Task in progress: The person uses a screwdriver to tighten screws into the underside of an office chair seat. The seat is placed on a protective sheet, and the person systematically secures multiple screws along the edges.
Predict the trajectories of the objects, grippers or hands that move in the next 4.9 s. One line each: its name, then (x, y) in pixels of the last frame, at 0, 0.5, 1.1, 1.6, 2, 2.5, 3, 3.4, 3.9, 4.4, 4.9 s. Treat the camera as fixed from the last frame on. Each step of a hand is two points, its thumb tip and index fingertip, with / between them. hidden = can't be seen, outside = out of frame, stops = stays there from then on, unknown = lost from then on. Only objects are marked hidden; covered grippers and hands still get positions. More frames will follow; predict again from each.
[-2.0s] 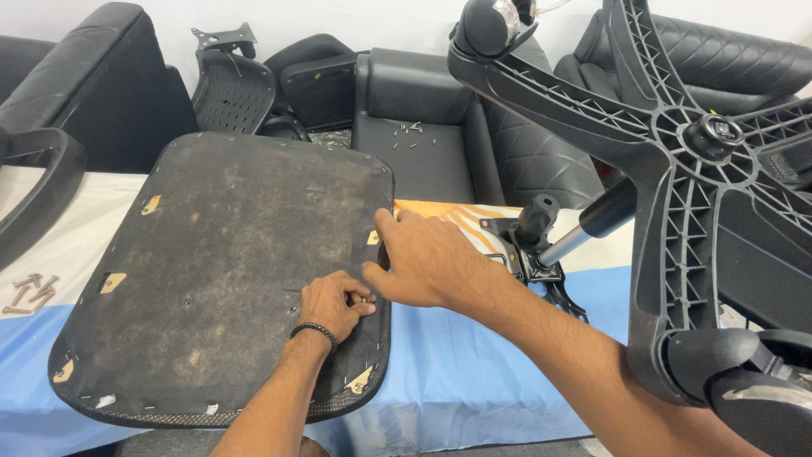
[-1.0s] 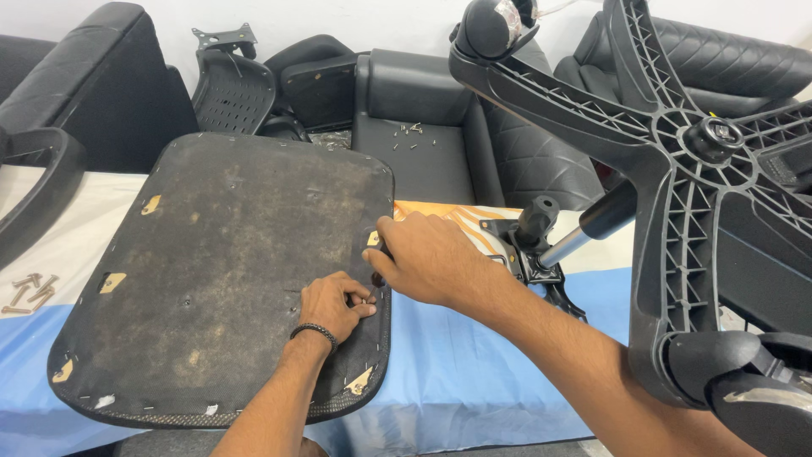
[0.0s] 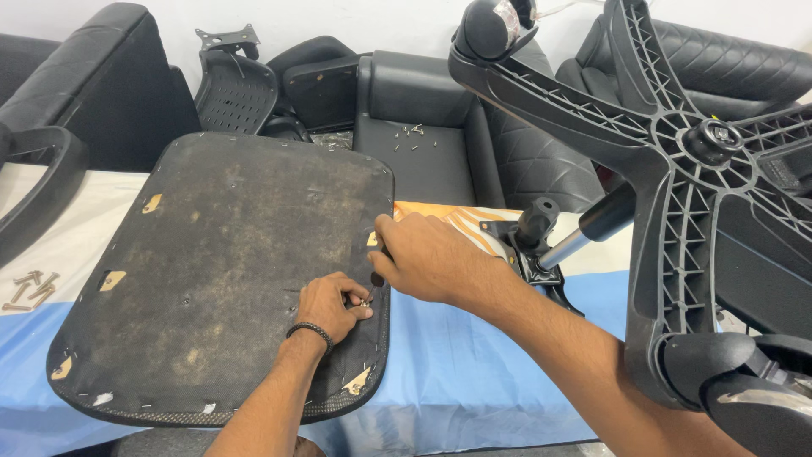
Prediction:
black-handled screwdriver: (378, 274) (380, 273) (383, 258) stops
right hand: (382, 261)/(399, 251) (378, 253)/(400, 244) (385, 268)/(393, 250) (380, 270)/(394, 249) (384, 271)/(389, 241) (374, 267)/(393, 245) (373, 265)/(395, 247) (379, 271)/(387, 243) (369, 258)/(392, 245) (380, 265)/(387, 243) (387, 274)/(385, 242)

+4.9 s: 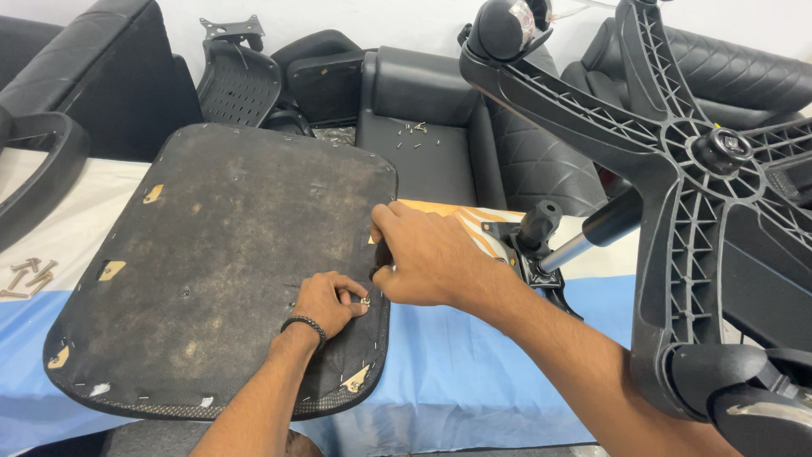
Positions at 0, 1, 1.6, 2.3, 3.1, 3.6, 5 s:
right hand: (389, 272)/(388, 240) (366, 259)/(391, 237) (381, 256)/(395, 243) (373, 257)/(397, 242) (394, 264)/(395, 243) (380, 259)/(394, 240) (379, 263)/(394, 242)

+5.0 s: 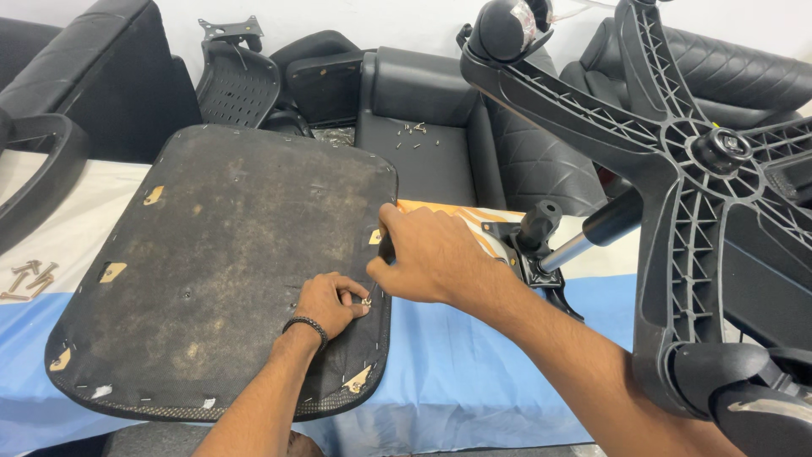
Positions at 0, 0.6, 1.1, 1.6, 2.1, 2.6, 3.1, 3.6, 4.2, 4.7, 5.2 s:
black-handled screwdriver: (386, 249) (385, 249) (384, 249) (384, 248) (382, 246) (375, 240) (368, 240) (366, 241) (366, 242) stops
right hand: (380, 263)/(396, 241) (373, 249)/(402, 243) (372, 251)/(402, 244) (378, 248)/(397, 238) (381, 254)/(397, 234) (357, 249)/(374, 229) (358, 253)/(362, 217) (350, 248)/(355, 220) (359, 249)/(353, 216) (353, 260)/(354, 225) (355, 261)/(346, 229)

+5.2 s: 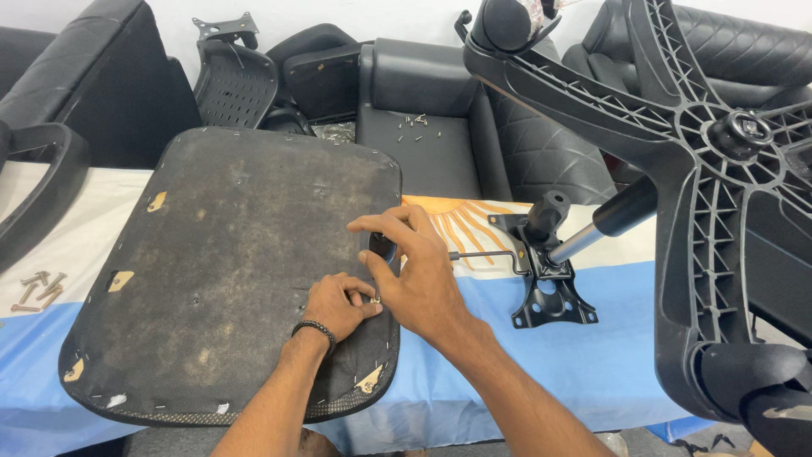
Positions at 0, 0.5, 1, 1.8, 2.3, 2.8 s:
black-handled screwdriver: (381, 246) (378, 241) (385, 246) (388, 253) (390, 253) (398, 249)
right hand: (367, 261)/(357, 230) (363, 257)/(376, 213) (371, 258)/(374, 240) (380, 258)/(385, 234) (387, 263)/(396, 237) (384, 259)/(404, 238)

